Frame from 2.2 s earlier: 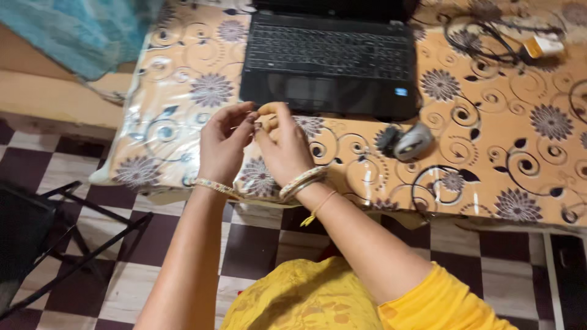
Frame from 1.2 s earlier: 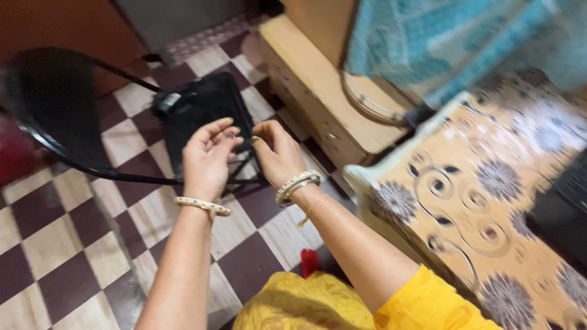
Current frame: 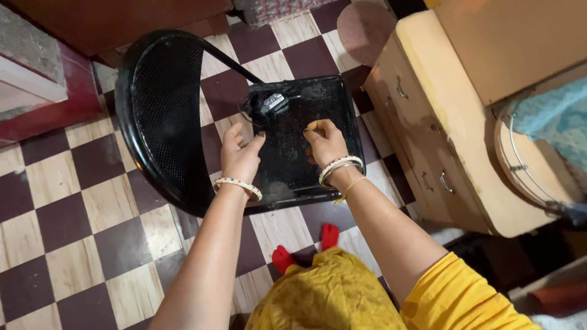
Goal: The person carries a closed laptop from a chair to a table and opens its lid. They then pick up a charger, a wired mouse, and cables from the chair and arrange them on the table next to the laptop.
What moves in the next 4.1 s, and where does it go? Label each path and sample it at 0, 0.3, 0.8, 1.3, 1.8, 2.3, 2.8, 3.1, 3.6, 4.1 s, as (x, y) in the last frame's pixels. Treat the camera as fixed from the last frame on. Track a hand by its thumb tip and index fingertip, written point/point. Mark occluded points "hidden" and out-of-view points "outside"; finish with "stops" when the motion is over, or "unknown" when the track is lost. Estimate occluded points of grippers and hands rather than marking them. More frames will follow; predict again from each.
black laptop charger brick with coiled cable: (271, 105) (271, 105) (269, 108) (271, 120) (272, 121) (271, 103) (304, 75) (353, 66) (516, 88) outside
left hand: (263, 133)/(238, 123) (253, 114)/(234, 117) (258, 115)/(244, 118) (265, 122)/(259, 125) (261, 120)/(262, 121) (259, 106)/(257, 103) (289, 73)/(286, 65) (338, 64)/(334, 48) (505, 85)/(514, 47) outside
right hand: (306, 131)/(308, 130) (285, 110)/(295, 103) (276, 109)/(287, 91) (270, 109)/(282, 100) (277, 112)/(281, 109) (277, 93)/(284, 89) (316, 70)/(325, 66) (371, 63)/(385, 59) (550, 94)/(567, 87) outside

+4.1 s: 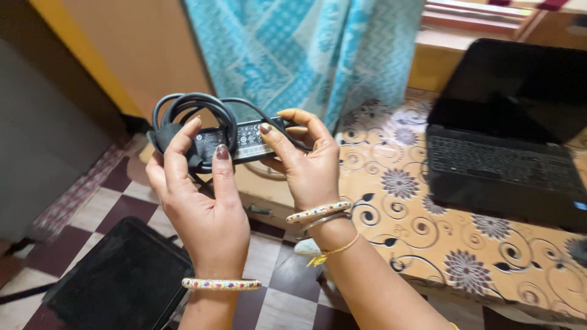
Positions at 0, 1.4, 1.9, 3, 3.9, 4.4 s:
black laptop charger brick with coiled cable: (238, 142) outside outside outside outside outside
left hand: (223, 151)/(196, 123) outside outside outside outside outside
right hand: (267, 129)/(276, 114) outside outside outside outside outside

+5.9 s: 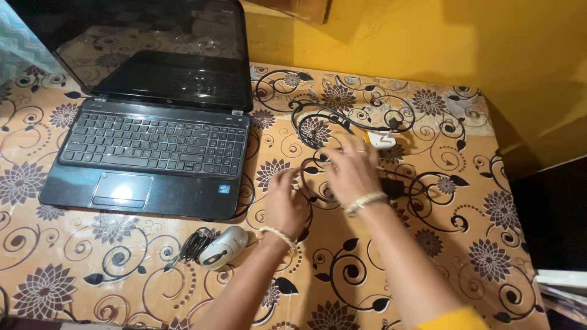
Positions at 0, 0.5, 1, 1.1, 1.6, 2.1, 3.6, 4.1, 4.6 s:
black laptop charger brick with coiled cable: (378, 185) (373, 183) (365, 185) (367, 184) (387, 181) (386, 188) stops
black power cord with white plug: (341, 129) (342, 132) (380, 120) stops
silver wired mouse: (224, 248) (224, 248) (224, 248) (224, 248) (224, 248) (224, 248) (161, 238) (151, 250) (132, 255)
left hand: (299, 194)/(296, 170) (313, 214)/(299, 185) (343, 209)/(332, 178) (349, 208)/(337, 177) (340, 204)/(336, 189) (234, 208)/(229, 181) (119, 243)/(107, 230) (109, 242)/(102, 224) (106, 233)/(93, 216)
right hand: (327, 166)/(325, 153) (313, 162)/(317, 153) (342, 142)/(348, 133) (349, 139)/(353, 129) (350, 184)/(345, 166) (287, 212)/(283, 189) (139, 264)/(148, 230) (122, 271)/(129, 237) (96, 238)/(86, 230)

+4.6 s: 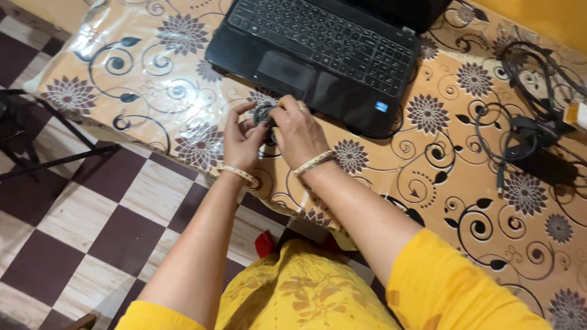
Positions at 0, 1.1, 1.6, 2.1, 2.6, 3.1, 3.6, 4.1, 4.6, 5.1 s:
left hand: (265, 124)/(254, 104) (265, 122)/(261, 101) (259, 129)/(256, 96) (263, 127)/(267, 103) (266, 125)/(273, 101) (272, 121)/(270, 107) (272, 119)/(270, 106) (269, 119)/(267, 105) (269, 118)/(264, 104) (259, 116)/(252, 91)
right hand: (278, 127)/(272, 116) (286, 122)/(287, 115) (308, 101)/(306, 101) (300, 106)/(300, 95) (295, 109)/(286, 104) (290, 126)/(280, 107) (282, 121)/(279, 111) (297, 115)/(296, 104) (333, 92)/(331, 92) (343, 95)/(340, 96)

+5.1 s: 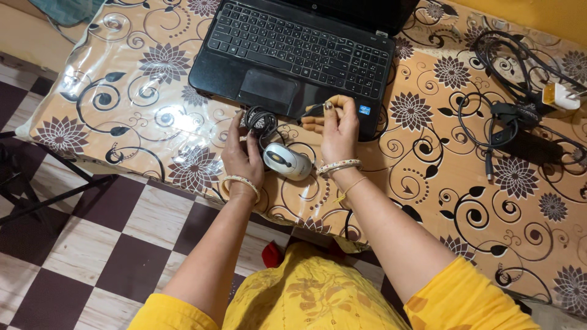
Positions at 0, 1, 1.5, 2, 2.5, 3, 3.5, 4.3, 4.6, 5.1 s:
silver wired mouse: (287, 161) (282, 158) (289, 157) (340, 153) (365, 159) (360, 167) (355, 168) (389, 163) (388, 163) (393, 162)
left hand: (249, 133)/(239, 110) (246, 140)/(240, 106) (245, 140)/(239, 107) (263, 143)/(263, 116) (306, 150)/(291, 118) (302, 145)/(295, 121) (317, 153)/(311, 127) (238, 119)/(243, 107) (251, 130)/(258, 117) (328, 143)/(333, 135)
right hand: (329, 102)/(326, 103) (290, 141)/(298, 129) (285, 171)/(294, 146) (335, 166)/(342, 134) (359, 171)/(368, 140) (355, 182)/(362, 149) (334, 175)/(342, 142) (370, 153)/(367, 148) stops

